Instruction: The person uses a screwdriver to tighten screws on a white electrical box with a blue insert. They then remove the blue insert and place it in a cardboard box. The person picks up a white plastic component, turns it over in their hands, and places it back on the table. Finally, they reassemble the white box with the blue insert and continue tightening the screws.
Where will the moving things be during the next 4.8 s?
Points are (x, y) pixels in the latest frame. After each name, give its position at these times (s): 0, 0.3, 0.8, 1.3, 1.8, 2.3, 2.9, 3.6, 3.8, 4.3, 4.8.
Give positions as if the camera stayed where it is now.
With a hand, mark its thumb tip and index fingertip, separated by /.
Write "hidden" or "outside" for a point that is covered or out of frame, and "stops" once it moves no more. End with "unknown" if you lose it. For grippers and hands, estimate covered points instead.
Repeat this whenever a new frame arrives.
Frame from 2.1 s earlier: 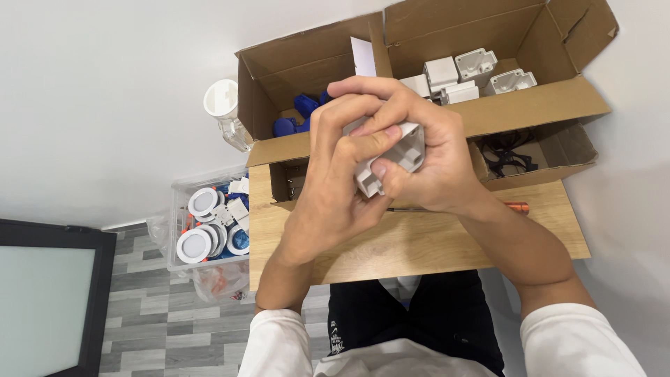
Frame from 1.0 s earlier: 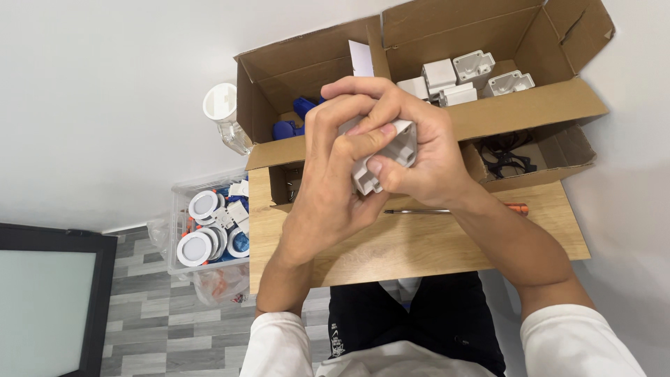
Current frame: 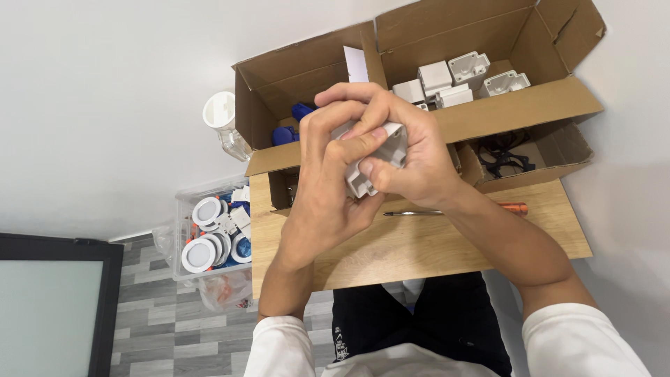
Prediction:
empty white plastic housing: (375, 157) (375, 155) (362, 165) (352, 169) (347, 171) (367, 166) (376, 166) (379, 164) (379, 165) (378, 167) (377, 172)
left hand: (386, 162)/(378, 133) (383, 159)/(379, 137) (376, 181)/(357, 141) (367, 187)/(346, 144) (381, 190)/(335, 150) (387, 159)/(354, 128) (376, 155)/(366, 136) (380, 157)/(371, 145) (380, 158)/(372, 146) stops
right hand: (358, 161)/(357, 144) (357, 160)/(357, 143) (413, 137)/(371, 116) (439, 135)/(429, 130) (393, 139)/(361, 90) (360, 163)/(325, 106) (357, 165)/(328, 112) (360, 172)/(330, 119) (362, 170)/(330, 121) (364, 174)/(327, 120) (373, 167)/(326, 121)

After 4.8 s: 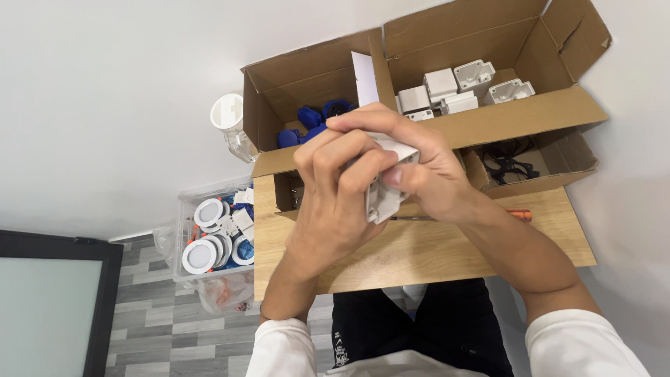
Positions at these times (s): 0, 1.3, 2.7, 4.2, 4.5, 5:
empty white plastic housing: (389, 175) (396, 167) (350, 180) (358, 194) (388, 185) (382, 166)
left hand: (392, 165)/(386, 154) (387, 161)/(389, 147) (395, 186)/(339, 149) (397, 194)/(336, 177) (393, 216)/(366, 168) (387, 184)/(356, 173)
right hand: (387, 170)/(339, 124) (383, 172)/(342, 127) (423, 155)/(437, 142) (385, 177)/(357, 145) (398, 168)/(378, 134) (384, 180)/(360, 116)

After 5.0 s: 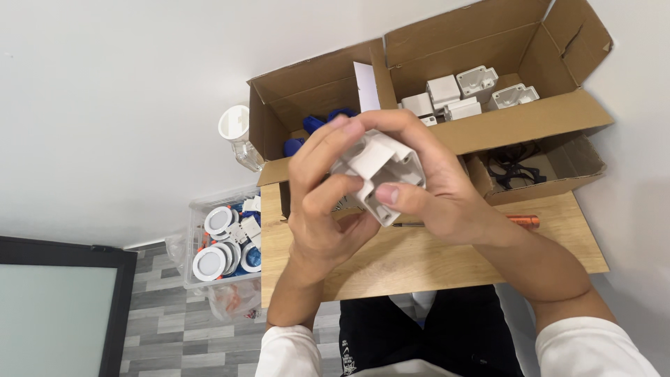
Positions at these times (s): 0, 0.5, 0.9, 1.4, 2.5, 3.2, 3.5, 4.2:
left hand: (387, 191)/(355, 180) (378, 174)/(361, 181) (372, 175)/(362, 186) (372, 172)/(363, 188) (380, 180)/(356, 187) stops
right hand: (383, 188)/(359, 125) (372, 185)/(353, 127) (372, 186)/(355, 132) (370, 186)/(356, 137) (375, 183)/(347, 140) (369, 193)/(342, 143) stops

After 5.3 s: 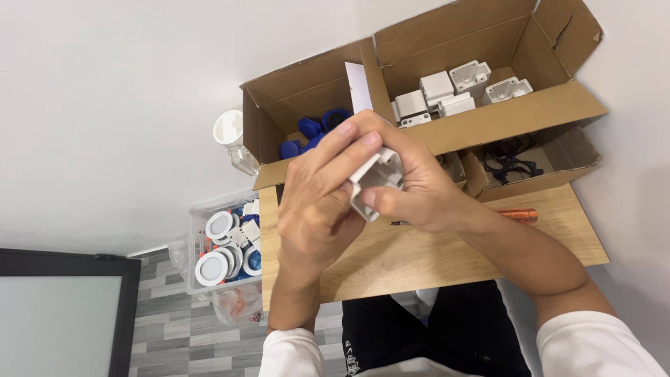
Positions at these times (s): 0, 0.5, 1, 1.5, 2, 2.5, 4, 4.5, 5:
empty white plastic housing: (376, 180) (359, 187) (360, 196) (369, 191) (360, 200) (347, 161) hidden hidden hidden
left hand: (371, 180)/(355, 183) (382, 223)/(321, 174) (377, 227)/(325, 178) (391, 220)/(341, 152) (360, 225)/(343, 156) (327, 208)/(327, 116) (339, 162)/(330, 162) (306, 170)/(293, 163) (295, 149)/(291, 144)
right hand: (359, 190)/(341, 152) (446, 120)/(421, 131) (461, 155)/(488, 146) (427, 167)/(396, 133) (384, 217)/(381, 142) (387, 160)/(383, 160) unknown

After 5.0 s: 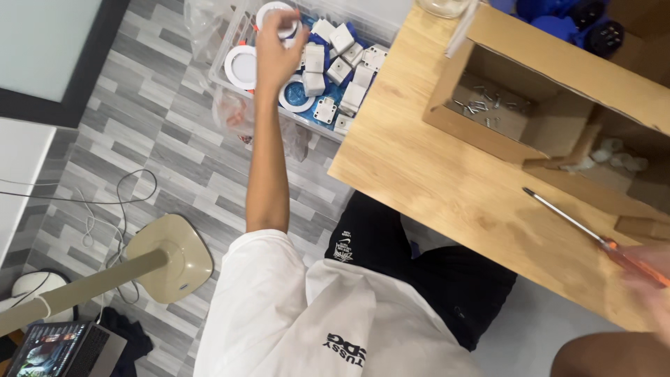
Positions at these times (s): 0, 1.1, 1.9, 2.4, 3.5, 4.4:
white electrical box with blue insert: (313, 84) (323, 108) (387, 212) (399, 230) (410, 232) (408, 233)
small white round plastic cap: hidden hidden (391, 210) (403, 231) hidden (405, 233)
left hand: (307, 26)/(300, 18) (331, 113)/(318, 101) (396, 227)/(376, 185) (405, 249)/(396, 208) (413, 247)/(425, 236) (420, 249)/(421, 231)
right hand: (604, 275)/(603, 248) (523, 229)/(527, 230) (417, 231)/(430, 205) (392, 245)/(401, 196) stops

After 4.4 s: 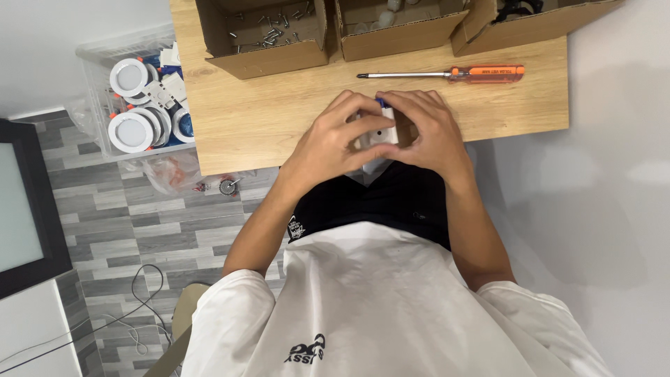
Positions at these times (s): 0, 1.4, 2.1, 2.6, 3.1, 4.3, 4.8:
white electrical box with blue insert: (379, 128) (382, 121) (381, 121) (377, 122) (381, 123) (334, 126) (333, 127)
small white round plastic cap: (379, 134) hidden hidden outside outside hidden hidden
orange-handled screwdriver: (442, 74) (442, 74) (442, 74) (442, 74) (442, 74) (446, 140) (438, 139)
left hand: (394, 148)/(394, 127) (385, 142)/(391, 137) (386, 137)/(388, 131) (375, 16)/(360, 17) (413, 135)/(393, 101) (360, 139)/(347, 123) (359, 142)/(347, 122)
right hand: (369, 150)/(379, 96) (368, 145)/(379, 93) (368, 146)/(380, 93) (368, 151)/(381, 93) (422, 124)/(436, 87) (491, 146)/(499, 134) (480, 146)/(487, 133)

